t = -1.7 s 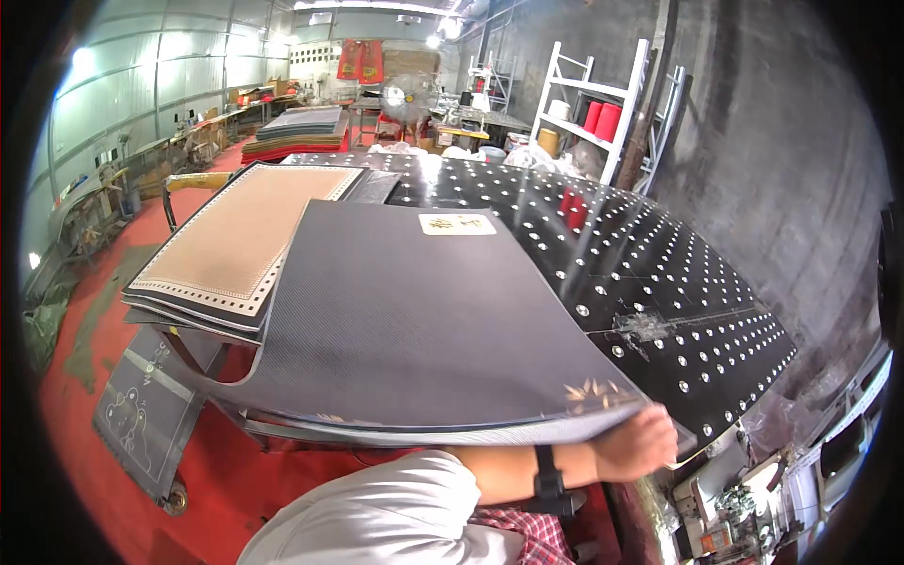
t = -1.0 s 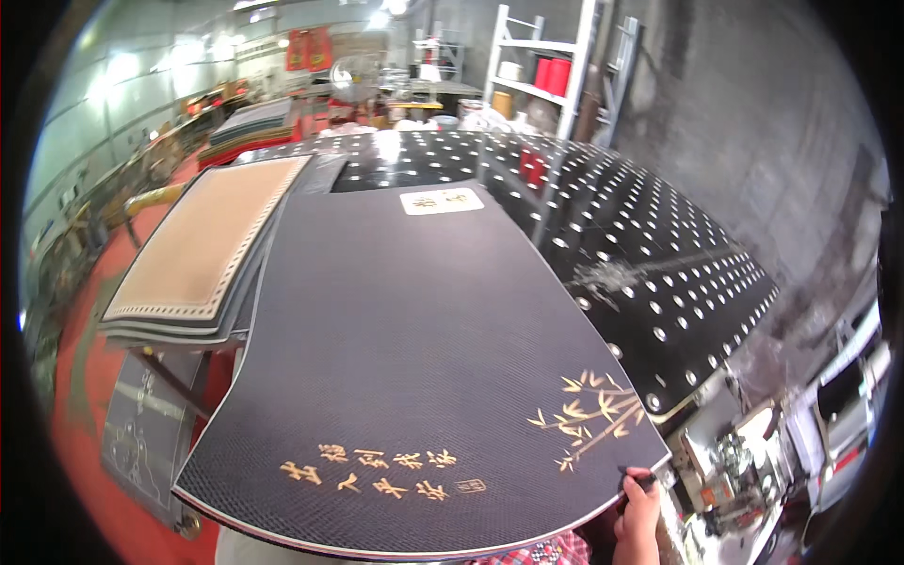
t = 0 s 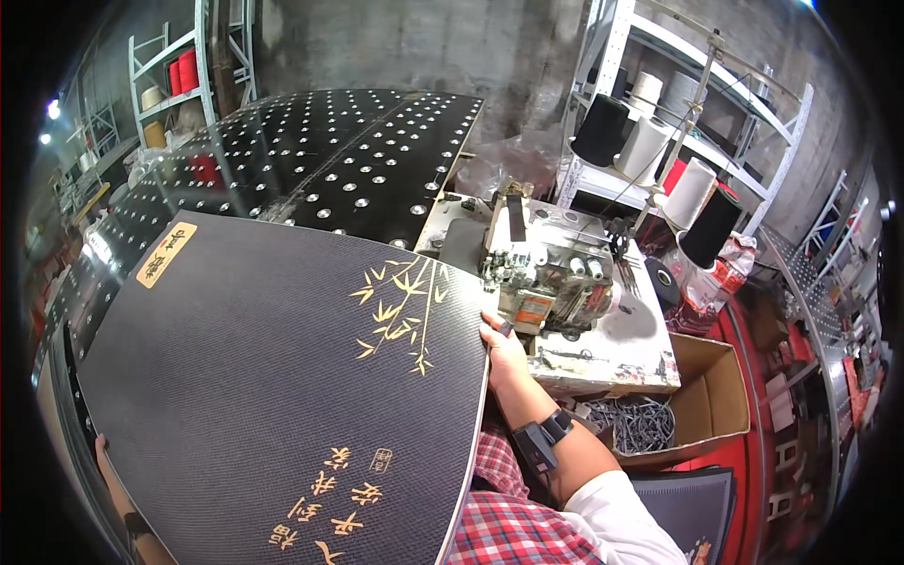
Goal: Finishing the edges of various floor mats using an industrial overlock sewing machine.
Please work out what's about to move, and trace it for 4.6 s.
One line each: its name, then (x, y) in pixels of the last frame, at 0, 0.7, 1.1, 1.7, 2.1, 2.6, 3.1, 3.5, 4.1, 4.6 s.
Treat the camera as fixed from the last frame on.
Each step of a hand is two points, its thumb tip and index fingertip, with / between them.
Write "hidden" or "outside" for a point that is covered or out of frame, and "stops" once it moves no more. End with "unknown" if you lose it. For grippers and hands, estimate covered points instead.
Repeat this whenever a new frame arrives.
dark grey floor mat with gold bamboo and calligraphy: (268, 360) (298, 319) (309, 286) (331, 243) (338, 219) (347, 199) (346, 199) (343, 197) (283, 226) (226, 361)
thin grey strip of mat edge trim: hidden (525, 318) (525, 318) (504, 317) (514, 318) (547, 325) (625, 338) (724, 311) hidden hidden
small black thread snips: (501, 329) (490, 380) (490, 388) (512, 380) (525, 375) (610, 393) (691, 390) (648, 373) (572, 341) (475, 303)
left hand: (99, 440)/(106, 433) (122, 386)/(133, 383) (143, 340)/(157, 342) (181, 278)/(190, 282) (201, 253)/(201, 265) (219, 237)/(217, 247) (221, 236)/(219, 250) (218, 238)/(215, 248) (161, 279)/(154, 280) unknown
right hand: (482, 328)/(480, 312) (470, 378)/(461, 370) (472, 386)/(465, 379) (492, 376)/(488, 358) (519, 373)/(523, 363) (601, 386)/(605, 383) (685, 381)/(687, 377) (757, 358)/(765, 351) (554, 335)/(550, 332) (458, 306)/(447, 306)

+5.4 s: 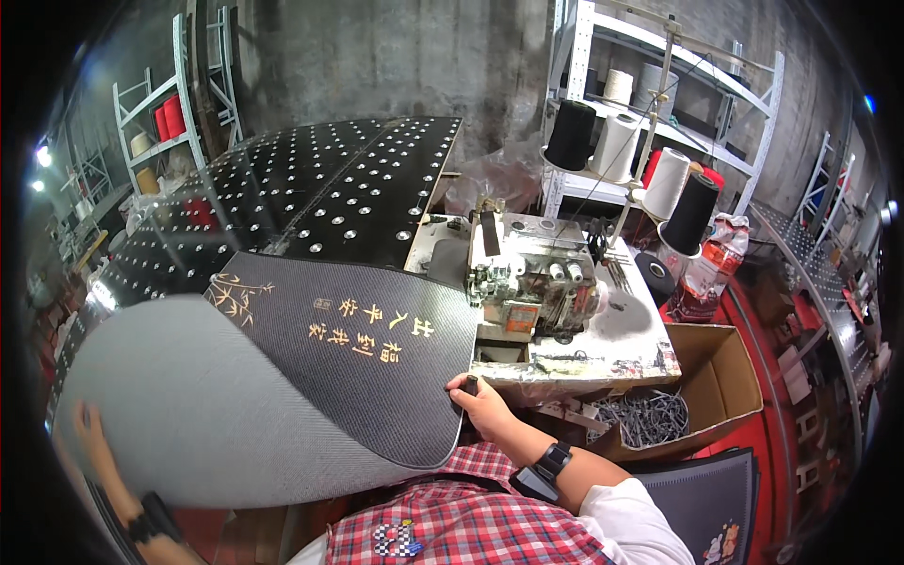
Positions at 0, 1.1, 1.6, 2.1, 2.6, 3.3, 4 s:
dark grey floor mat with gold bamboo and calligraphy: (282, 388) (313, 360) (336, 358) (342, 328) (352, 287) (373, 233) (377, 204)
small black thread snips: (469, 386) hidden (475, 430) (480, 426) (483, 421) (493, 413) (491, 412)
left hand: (91, 410)/(82, 401) (145, 395)/(115, 353) (197, 429)/(156, 373) (180, 434)/(148, 387) (166, 359)/(180, 352) (218, 297)/(225, 306) (250, 269)/(242, 280)
right hand: (451, 392)/(451, 386) (450, 445)/(452, 435) (459, 438)/(456, 430) (463, 433)/(458, 425) (464, 427)/(460, 421) (479, 411)/(473, 421) (475, 410)/(472, 420)

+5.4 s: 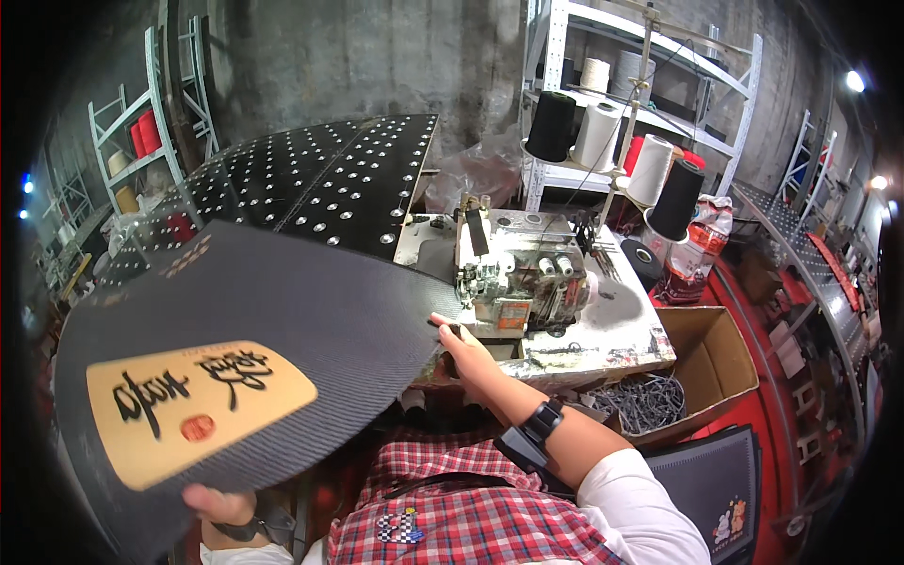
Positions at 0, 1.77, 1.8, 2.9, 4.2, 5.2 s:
dark grey floor mat with gold bamboo and calligraphy: (233, 318) (287, 350) (289, 344) (307, 255) (252, 289) (296, 383)
small black thread snips: (455, 331) (472, 395) (473, 394) (505, 382) (463, 342) (480, 339)
left hand: (188, 489)/(166, 416) (140, 438)/(149, 433) (141, 433)/(151, 428) (189, 317)/(187, 320) (134, 363)/(125, 365) (181, 350)/(186, 343)
right hand: (443, 329)/(434, 319) (457, 401)/(447, 392) (457, 401)/(448, 391) (491, 377)/(490, 390) (449, 338)/(443, 324) (464, 343)/(457, 336)

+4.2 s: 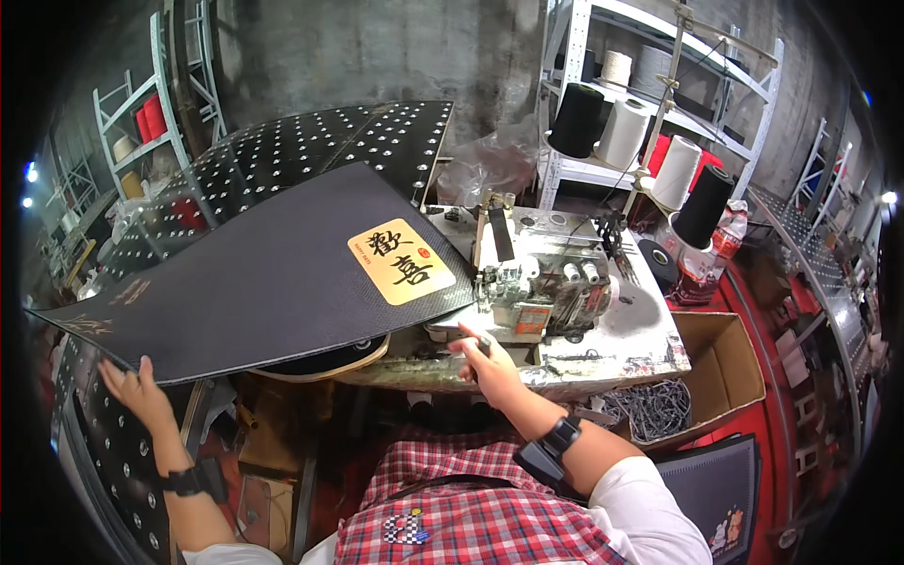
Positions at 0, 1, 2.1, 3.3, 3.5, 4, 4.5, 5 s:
dark grey floor mat with gold bamboo and calligraphy: (261, 282) (306, 391) (316, 364) (306, 344) (296, 325) (321, 282) (351, 229) (355, 204)
small black thread snips: (483, 347) (501, 345) hidden (494, 428) (493, 425) (493, 419) (514, 407) (519, 410)
left hand: (136, 360)/(127, 361) (182, 361)/(188, 351) (167, 445)/(187, 431) (244, 458)/(219, 414) (220, 465)/(183, 408) (214, 386)/(224, 373) (250, 321)/(250, 332) (270, 280)/(263, 281)
right hand: (469, 343)/(462, 327) (483, 348)/(476, 340) (461, 435)/(468, 421) (479, 433)/(477, 425) (479, 431)/(476, 421) (480, 427)/(476, 420) (496, 410)/(499, 404) (501, 412)/(507, 411)

